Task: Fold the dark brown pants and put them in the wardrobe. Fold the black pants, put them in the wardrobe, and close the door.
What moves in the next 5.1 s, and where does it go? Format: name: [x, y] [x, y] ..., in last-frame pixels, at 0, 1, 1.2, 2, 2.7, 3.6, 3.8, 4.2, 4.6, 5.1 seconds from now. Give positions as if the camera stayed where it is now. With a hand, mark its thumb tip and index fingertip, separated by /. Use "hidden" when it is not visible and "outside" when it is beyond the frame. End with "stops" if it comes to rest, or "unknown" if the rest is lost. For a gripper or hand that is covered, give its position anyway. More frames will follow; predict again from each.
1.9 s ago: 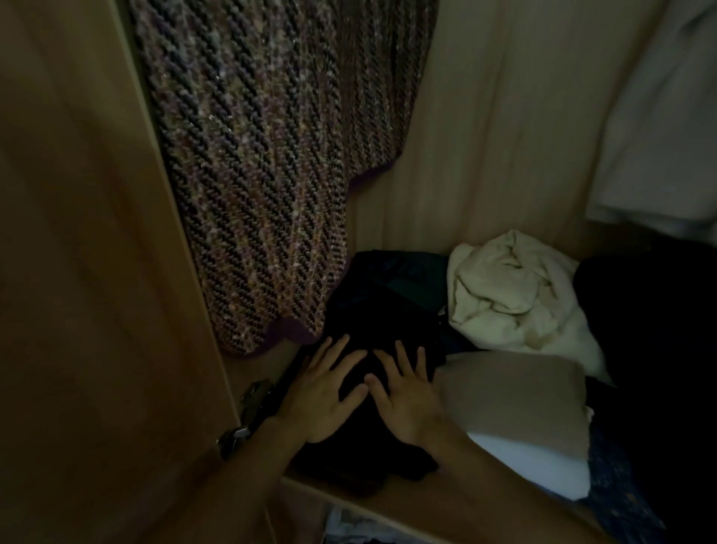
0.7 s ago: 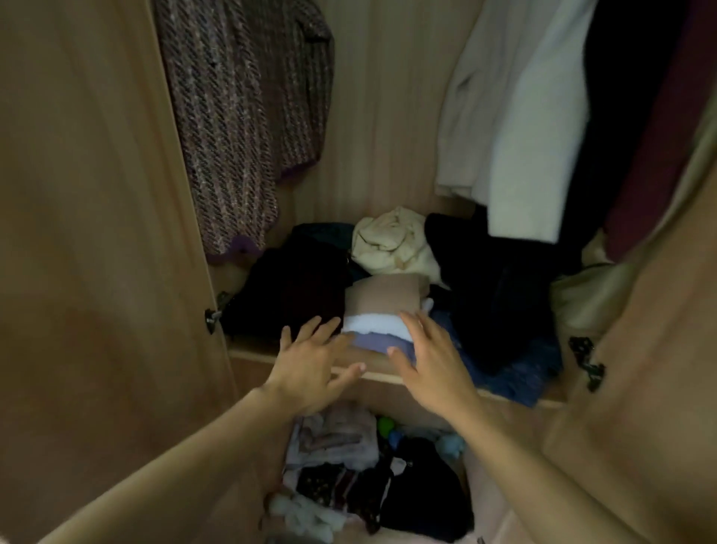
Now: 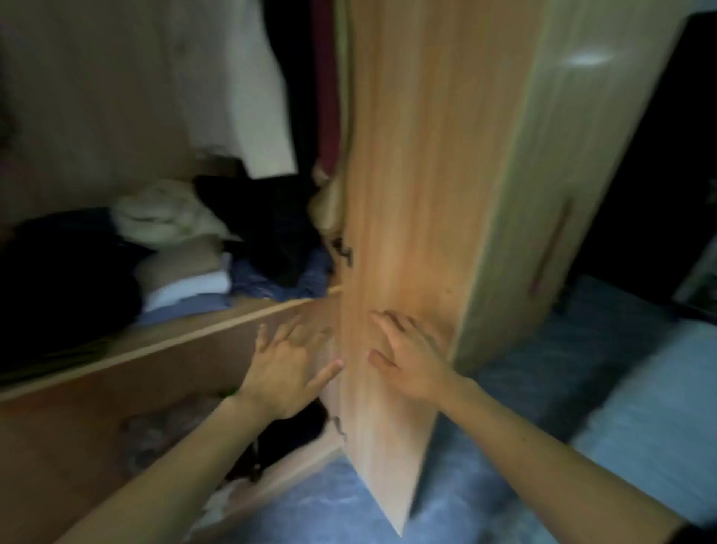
left hand: [341, 361]/[330, 331] outside outside outside outside outside outside outside outside unknown
right hand: [368, 352]/[373, 312] outside unknown

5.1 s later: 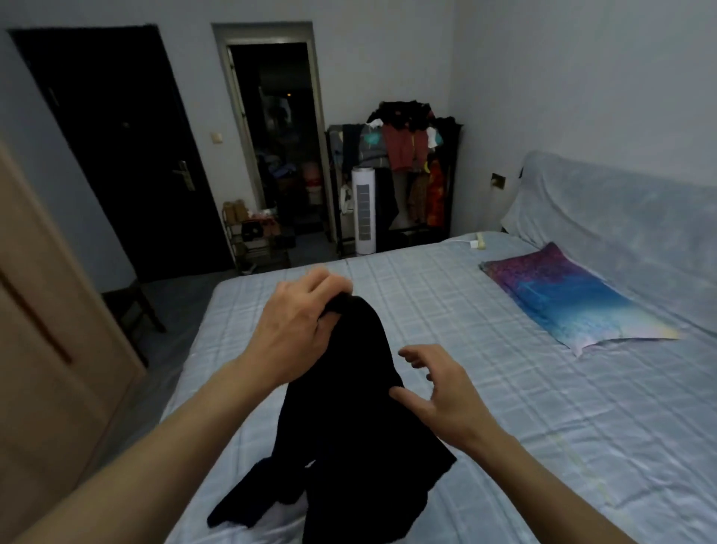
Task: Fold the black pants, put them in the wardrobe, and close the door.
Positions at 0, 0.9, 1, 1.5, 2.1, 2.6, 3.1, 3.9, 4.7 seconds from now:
black drawstring pants: [353, 432] [266, 499] [245, 516] outside outside outside [258, 423] [221, 518] [204, 542]
left hand: [334, 306]/[347, 294] [90, 412]/[116, 374] [60, 424]/[92, 392] outside outside outside [100, 248]/[93, 248] [194, 316]/[190, 326] [137, 463]/[111, 320]
right hand: [390, 390]/[397, 353] [391, 409]/[394, 402] [380, 387]/[381, 380] [350, 243]/[340, 202] [476, 191]/[469, 157] [479, 244]/[467, 229] [380, 232]/[378, 214] [197, 336]/[205, 302] [209, 353]/[189, 281]

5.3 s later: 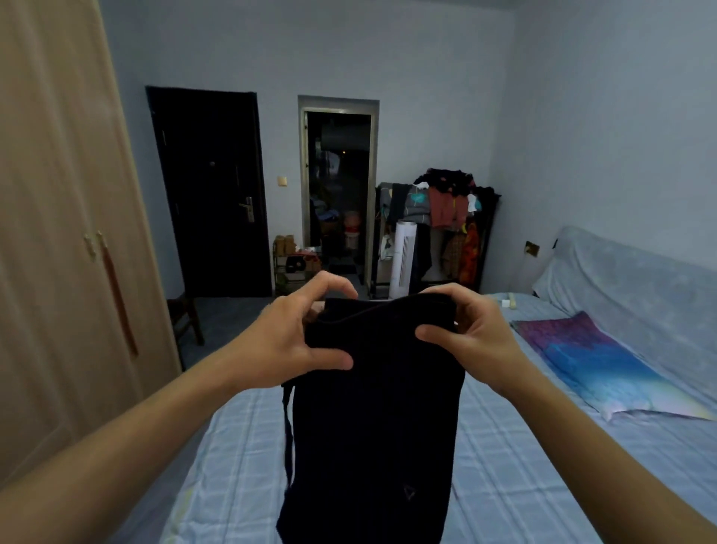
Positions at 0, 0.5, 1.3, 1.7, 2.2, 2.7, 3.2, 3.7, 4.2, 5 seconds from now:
black drawstring pants: [372, 426] [331, 461] [418, 422] [373, 343] [371, 203] [407, 391] outside outside outside [369, 502]
left hand: [352, 362]/[356, 299] [326, 370]/[295, 342] [368, 357]/[389, 330] [349, 287]/[357, 270] [344, 164]/[353, 139] [371, 386]/[382, 363] outside outside outside/[359, 504] [353, 434]/[353, 419]
right hand: [416, 331]/[418, 299] [395, 369]/[400, 345] [450, 337]/[452, 318] [400, 283]/[401, 272] [407, 161]/[409, 147] [448, 376]/[445, 360] outside outside [426, 521]/[422, 501] [393, 432]/[391, 419]

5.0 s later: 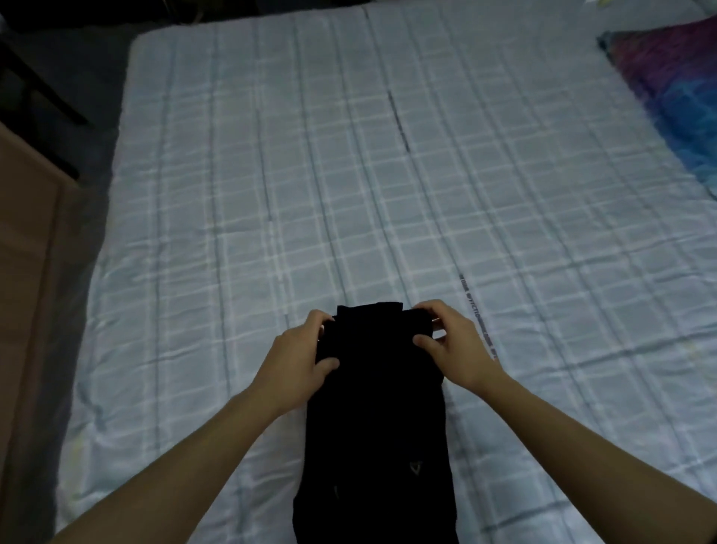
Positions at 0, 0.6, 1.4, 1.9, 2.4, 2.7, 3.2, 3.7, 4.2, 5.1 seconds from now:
black drawstring pants: [375, 426] [373, 429] [373, 429] [373, 429] [373, 429] [373, 429] [370, 412] [372, 363] [363, 362] [363, 362]
left hand: [338, 359]/[334, 327] [356, 361]/[352, 336] [358, 367]/[353, 333] [365, 495]/[362, 452] [357, 542]/[353, 487] outside [335, 517]/[341, 504] [326, 332]/[322, 309] [360, 341]/[353, 311] [354, 432]/[353, 380]
right hand: [417, 338]/[412, 314] [376, 365]/[375, 338] [371, 367]/[373, 336] [383, 507]/[384, 464] outside/[387, 496] outside [431, 508]/[422, 499] [412, 319]/[407, 308] [370, 343]/[373, 311] [387, 419]/[388, 373]

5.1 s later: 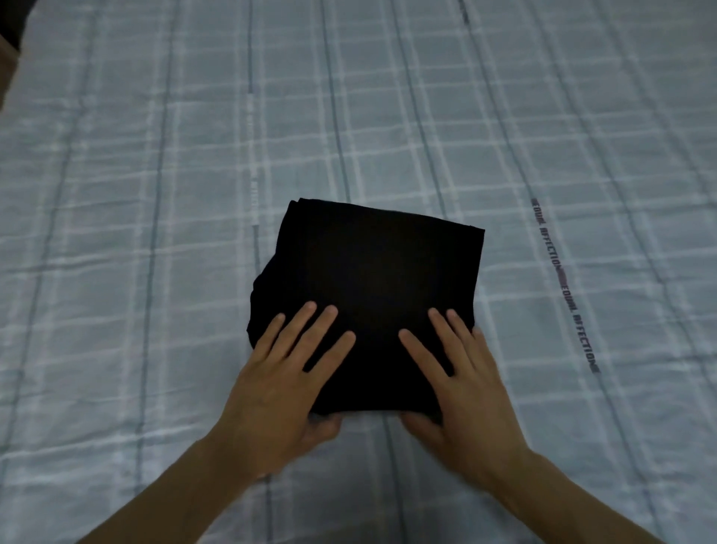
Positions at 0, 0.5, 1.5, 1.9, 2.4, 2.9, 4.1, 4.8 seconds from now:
black drawstring pants: [367, 308] [363, 289] hidden hidden hidden hidden hidden hidden
left hand: [339, 418]/[348, 337] [289, 362]/[317, 320] unknown
right hand: [396, 406]/[407, 331] [441, 379]/[422, 324] unknown

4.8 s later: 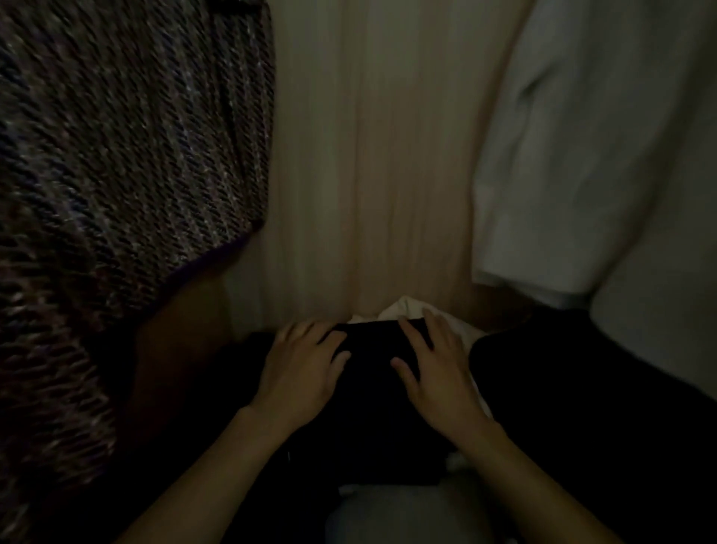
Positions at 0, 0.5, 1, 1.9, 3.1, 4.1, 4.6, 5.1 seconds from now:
left hand: [348, 352]/[342, 340] [360, 396]/[343, 352] [355, 422]/[338, 365] unknown
right hand: [393, 354]/[401, 319] [371, 387]/[380, 348] [386, 441]/[404, 378] unknown

